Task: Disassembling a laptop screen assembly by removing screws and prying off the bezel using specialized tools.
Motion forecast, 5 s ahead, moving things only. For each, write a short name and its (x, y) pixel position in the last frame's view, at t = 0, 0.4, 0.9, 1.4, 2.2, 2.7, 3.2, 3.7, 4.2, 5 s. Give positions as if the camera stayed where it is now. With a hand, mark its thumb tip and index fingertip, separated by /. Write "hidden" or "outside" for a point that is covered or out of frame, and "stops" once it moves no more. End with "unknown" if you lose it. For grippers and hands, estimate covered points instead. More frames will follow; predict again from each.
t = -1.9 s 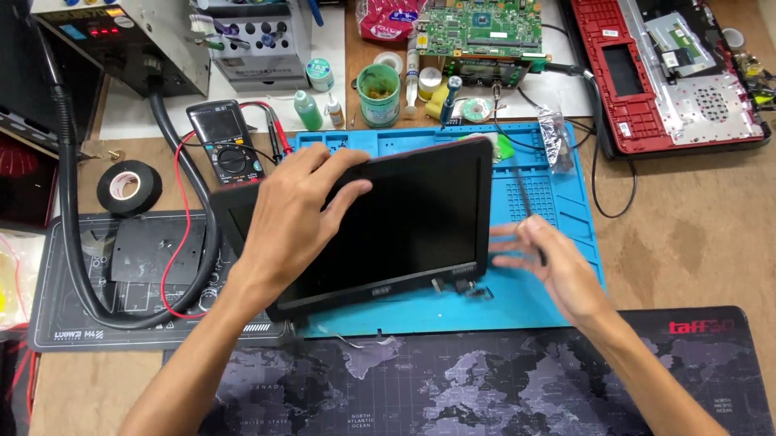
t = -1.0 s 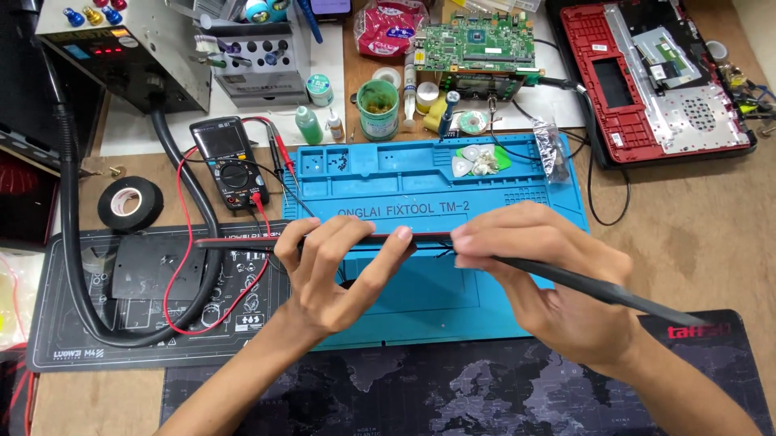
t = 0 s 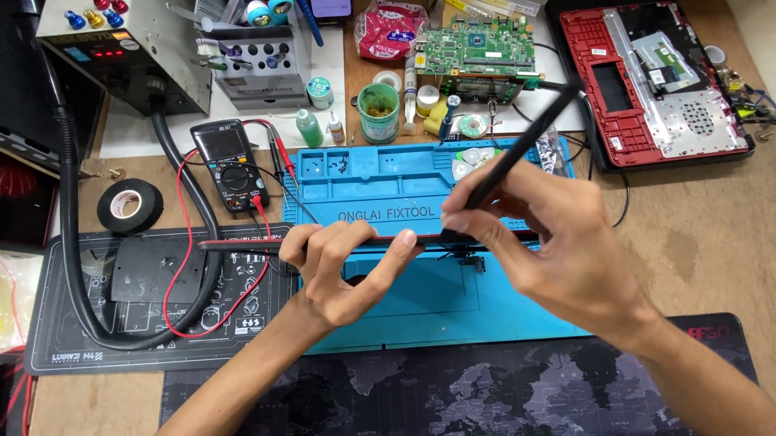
Acer laptop screen assembly: (382, 243) (386, 236) (387, 227) (382, 217) (397, 212) (354, 275) (342, 294) (351, 316) (385, 298) (369, 259)
black pry tool: (512, 156) (538, 260) (503, 133) (550, 137) (532, 121) (457, 292) (513, 240) (465, 284) (488, 293) (622, 215)
left hand: (417, 243)/(413, 237) (416, 235)/(414, 229) (407, 217)/(424, 219) (419, 208)/(416, 194) (309, 164)/(287, 144) (379, 176)/(383, 153) (383, 168)/(377, 172) (428, 191)/(414, 203) (441, 228)/(446, 205) (407, 261)/(378, 261)
right hand: (453, 222)/(450, 204) (467, 238)/(458, 237) (444, 203)/(448, 193) (520, 144)/(512, 147) (495, 202)/(541, 181) (459, 316)/(427, 338) (462, 253)/(440, 245) (421, 279)/(423, 268) (463, 272)/(463, 274) (528, 203)/(516, 200)

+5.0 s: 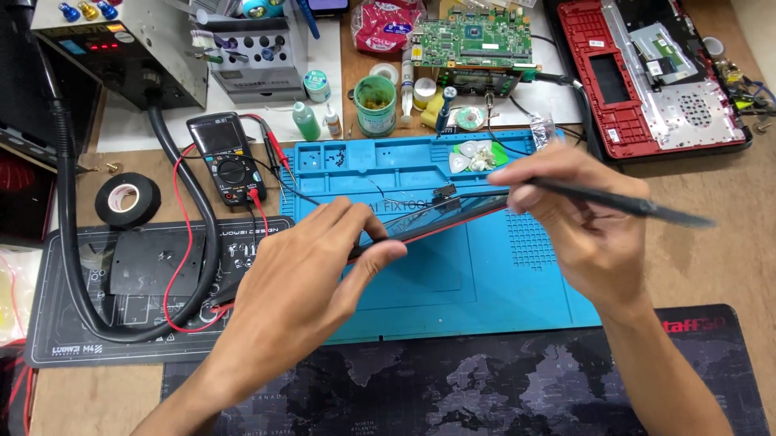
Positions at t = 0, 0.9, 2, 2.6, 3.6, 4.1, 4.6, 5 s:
Acer laptop screen assembly: (364, 248) (364, 247) (363, 243) (372, 247) (374, 269) (377, 265) (372, 265) (370, 266)
black pry tool: (612, 201) (530, 205) (536, 279) (652, 193) (691, 313) (667, 338) (673, 341) (652, 358)
left hand: (401, 250)/(373, 251) (392, 234)/(368, 244) (388, 233)/(365, 239) (401, 212)/(414, 192) (539, 276)/(480, 262) (514, 268)/(485, 269) (519, 275)/(486, 276) (519, 275)/(485, 276)
right hand: (521, 191)/(509, 187) (467, 215)/(462, 214) (494, 240)/(466, 241) (581, 195)/(592, 189) (591, 277)/(582, 288) (581, 285)/(571, 299) (588, 300)/(576, 301) (582, 309)/(563, 303)

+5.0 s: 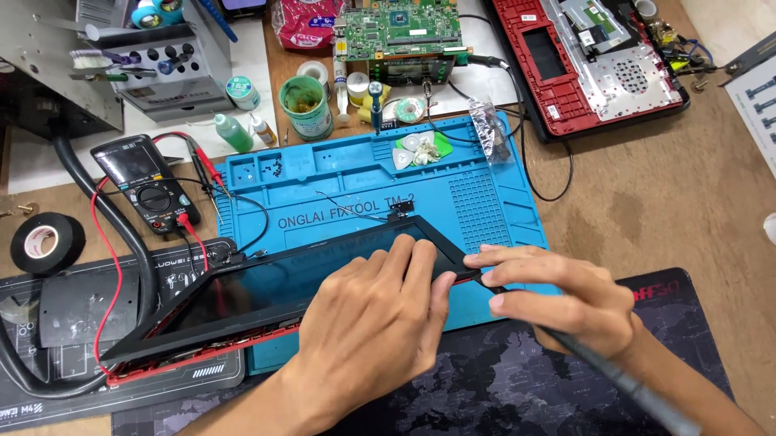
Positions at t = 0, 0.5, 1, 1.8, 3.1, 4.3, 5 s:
Acer laptop screen assembly: (291, 291) (291, 291) (294, 284) (377, 312) (307, 293) stops
black pry tool: (582, 354) (559, 332) (488, 189) (635, 228) (432, 183) (472, 283) (449, 331)
left hand: (451, 278)/(418, 283) (452, 275)/(417, 286) (405, 253)/(406, 287) (417, 431)/(412, 377) (416, 299)/(397, 290) (363, 328)/(393, 315) (357, 325)/(377, 331)
right hand: (514, 309)/(495, 305) (516, 319)/(506, 305) (452, 247)/(483, 242) (494, 241)/(545, 258) (413, 208)/(418, 217) (456, 277)/(450, 275) (420, 325)/(426, 320)

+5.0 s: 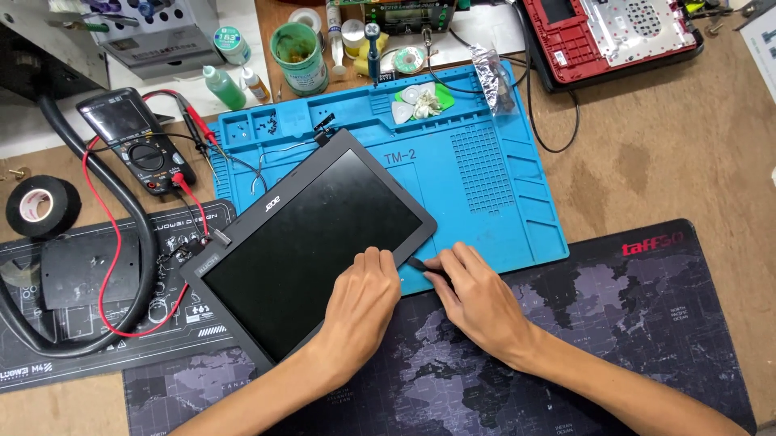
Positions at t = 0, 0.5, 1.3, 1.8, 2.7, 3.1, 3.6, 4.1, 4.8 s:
black pry tool: (455, 283) (459, 278) (470, 176) (452, 170) (429, 193) (431, 196) (426, 198) (418, 185) (417, 176)
left hand: (362, 281)/(383, 286) (389, 278)/(380, 266) (422, 247)/(404, 228) (426, 247)/(405, 236) (326, 182)/(304, 166) (366, 168)/(369, 148) (375, 162)/(372, 159) (345, 165)/(319, 143) (341, 160)/(319, 159)
right hand: (426, 278)/(432, 273) (430, 269)/(431, 266) (441, 185)/(429, 182) (425, 178)/(407, 178) (395, 200)/(408, 194) (398, 198)/(409, 191) (393, 197)/(403, 186) (384, 187)/(403, 183) (385, 182)/(404, 174)

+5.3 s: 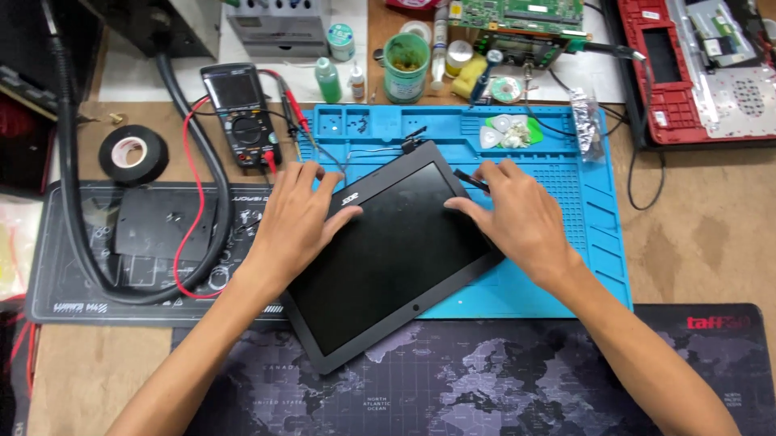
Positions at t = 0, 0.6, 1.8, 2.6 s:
Acer laptop screen assembly: (382, 252) (384, 260) (450, 272) (451, 271)
black pry tool: (491, 191) hidden (476, 200) (476, 202)
left hand: (354, 209)/(338, 178) (317, 225)/(301, 209) (392, 205)/(394, 148) (394, 197)/(393, 163)
right hand: (455, 202)/(476, 182) (363, 206)/(367, 177) (436, 213)/(444, 192) (437, 211)/(446, 190)

